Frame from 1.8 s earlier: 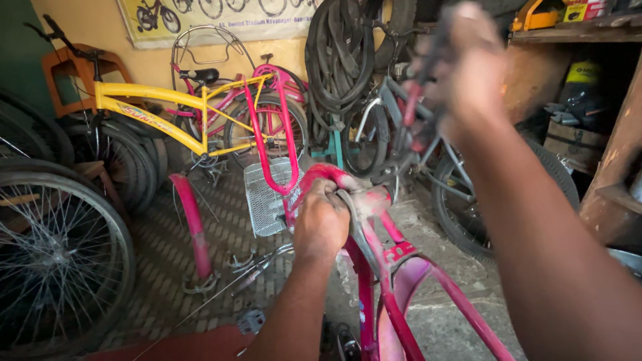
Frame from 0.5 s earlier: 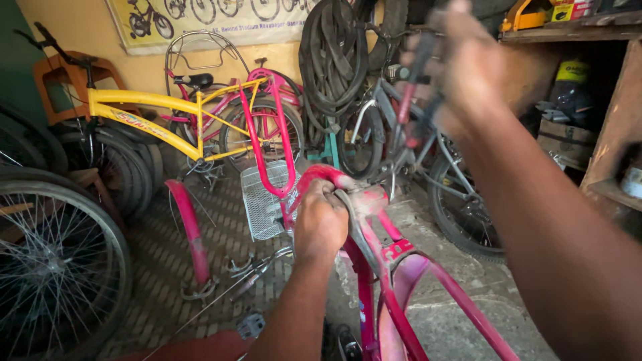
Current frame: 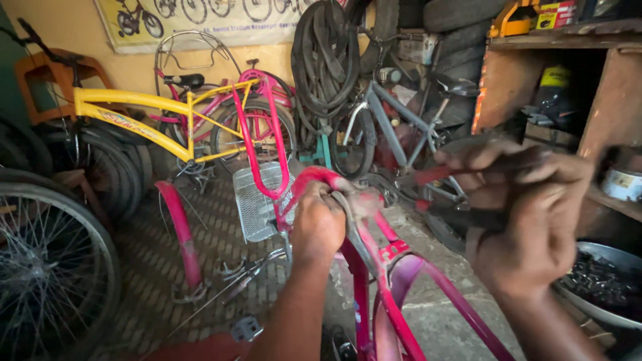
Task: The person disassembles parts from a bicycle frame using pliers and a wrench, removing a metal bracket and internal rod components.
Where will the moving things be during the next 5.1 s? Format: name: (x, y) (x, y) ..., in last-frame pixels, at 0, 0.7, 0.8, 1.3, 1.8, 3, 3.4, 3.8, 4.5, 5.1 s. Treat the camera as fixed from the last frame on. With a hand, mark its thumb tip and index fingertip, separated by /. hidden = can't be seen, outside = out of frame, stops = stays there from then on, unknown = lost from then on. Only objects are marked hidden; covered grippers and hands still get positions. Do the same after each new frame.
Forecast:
pliers with red and black handles: (441, 193) (440, 175) (443, 185) (406, 124) (431, 135) (433, 138) (416, 130) (430, 136) (446, 158) (399, 121)
left hand: (328, 192)/(328, 189) (329, 193)/(328, 192) (329, 193)/(329, 191) (329, 194)/(329, 190) (329, 194)/(329, 191) (331, 193)/(331, 190) (331, 195)/(330, 192) (331, 193)/(329, 191) (316, 164)/(309, 164) (322, 194)/(321, 192)
right hand: (547, 165)/(515, 153) (543, 117)/(523, 105) (568, 152)/(542, 137) (449, 17)/(437, 31) (509, 56)/(492, 56) (523, 68)/(496, 61) (470, 26)/(449, 33) (521, 83)/(494, 74) (558, 118)/(524, 119) (420, 12)/(413, 28)

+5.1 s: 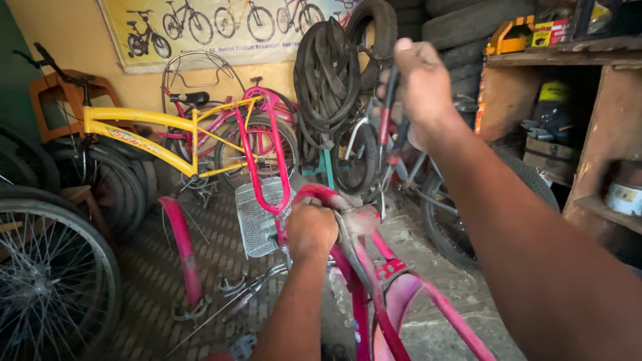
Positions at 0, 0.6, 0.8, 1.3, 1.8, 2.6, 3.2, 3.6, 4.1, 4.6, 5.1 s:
pliers with red and black handles: (391, 140) (397, 143) (404, 144) (408, 148) (428, 195) (433, 201) (413, 159) (405, 150) (429, 186) (406, 146) (444, 184)
right hand: (406, 42)/(401, 55) (430, 37)/(411, 52) (434, 50)/(421, 59) (460, 53)/(436, 66) (515, 154)/(488, 138) (510, 167)/(495, 152) (452, 105)/(451, 101) (444, 69)/(427, 82) (486, 146)/(477, 127) (420, 74)/(416, 83) (515, 140)/(512, 126)

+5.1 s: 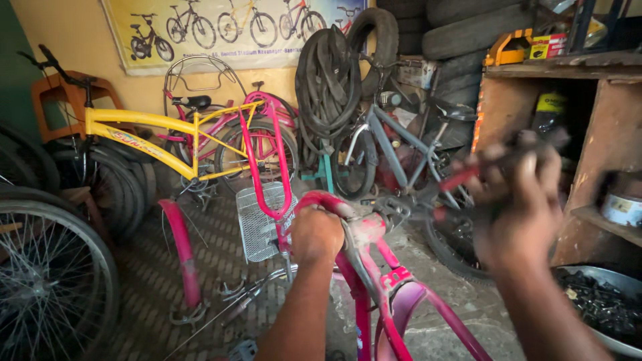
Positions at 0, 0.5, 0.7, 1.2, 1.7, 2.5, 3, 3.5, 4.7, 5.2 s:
pliers with red and black handles: (453, 196) (429, 164) (425, 162) (433, 180) (476, 155) (489, 271) (498, 262) (448, 225) (299, 248) (309, 244)
left hand: (326, 214)/(323, 216) (329, 215)/(324, 215) (329, 216)/(325, 216) (328, 214)/(323, 214) (329, 215)/(325, 215) (332, 212)/(328, 214) (328, 203)/(327, 211) (388, 252)/(364, 209) (316, 231)/(328, 240) (329, 231)/(334, 240)
right hand: (526, 154)/(522, 139) (480, 82)/(451, 103) (487, 80)/(449, 93) (489, 100)/(480, 112) (619, 82)/(572, 75) (626, 262)/(603, 222) outside/(610, 205) (513, 126)/(472, 113) (390, 207)/(373, 215) (388, 211)/(375, 212)

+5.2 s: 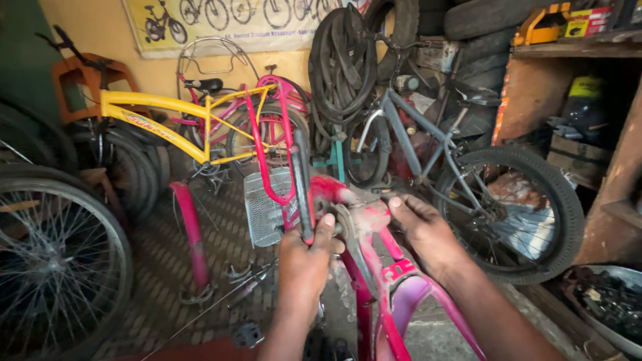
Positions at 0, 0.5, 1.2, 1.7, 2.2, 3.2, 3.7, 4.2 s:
dark metal axle rod: (338, 229) (339, 228) (339, 228) (338, 228) (338, 228) (344, 227) (378, 216) (403, 208)
round metal bearing cup: hidden hidden hidden hidden hidden (392, 209) (395, 209) (425, 205)
right hand: (394, 199)/(379, 200) (394, 198)/(379, 207) (397, 200)/(383, 201) (394, 201)/(382, 203) (395, 198)/(378, 208) (397, 200)/(378, 204) (406, 199)/(389, 204) (435, 196)/(427, 200)

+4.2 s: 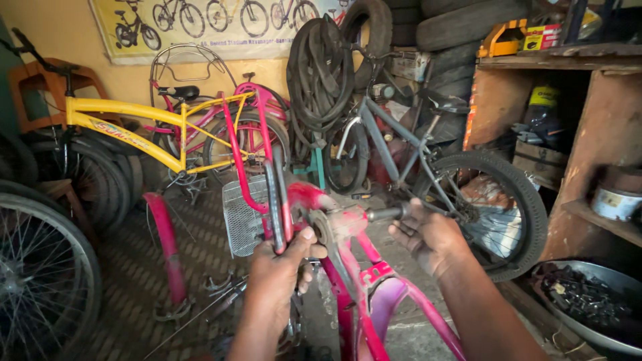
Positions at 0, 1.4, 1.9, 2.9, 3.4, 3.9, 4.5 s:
pliers with red and black handles: (282, 241) (59, 265) (98, 249) (91, 258) (129, 253) (140, 347) outside
dark metal axle rod: (384, 214) (190, 227) (193, 251) (173, 263) (196, 264) (179, 313) (184, 355)
round metal bearing cup: (405, 211) (219, 229) (211, 262) (212, 277) (226, 271) (227, 318) (227, 352)
left hand: (309, 233)/(312, 241) (105, 235)/(112, 245) (130, 231)/(131, 250) (126, 232)/(119, 254) (158, 248)/(157, 261) (152, 330)/(159, 338) outside
right hand: (414, 201)/(407, 205) (236, 216)/(227, 228) (226, 258)/(212, 262) (222, 290)/(223, 265) (232, 274)/(228, 260) (203, 294)/(213, 289) (229, 351)/(235, 352)

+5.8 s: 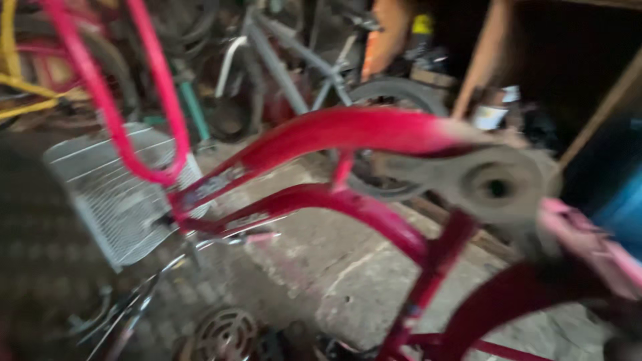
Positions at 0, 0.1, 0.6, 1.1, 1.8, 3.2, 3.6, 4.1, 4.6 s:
pink bicycle frame: (446, 226) (451, 229) (468, 216) (473, 210) (476, 223) (523, 309) (473, 226) (460, 195) (460, 195)
large flat steel wrench: hidden hidden hidden hidden hidden outside outside outside (537, 281)
right hand: (476, 312)/(484, 259) (525, 286)/(556, 237) (568, 267)/(595, 216) (586, 242)/(606, 196) (594, 273)/(634, 234) outside outside outside (525, 295)/(526, 280)

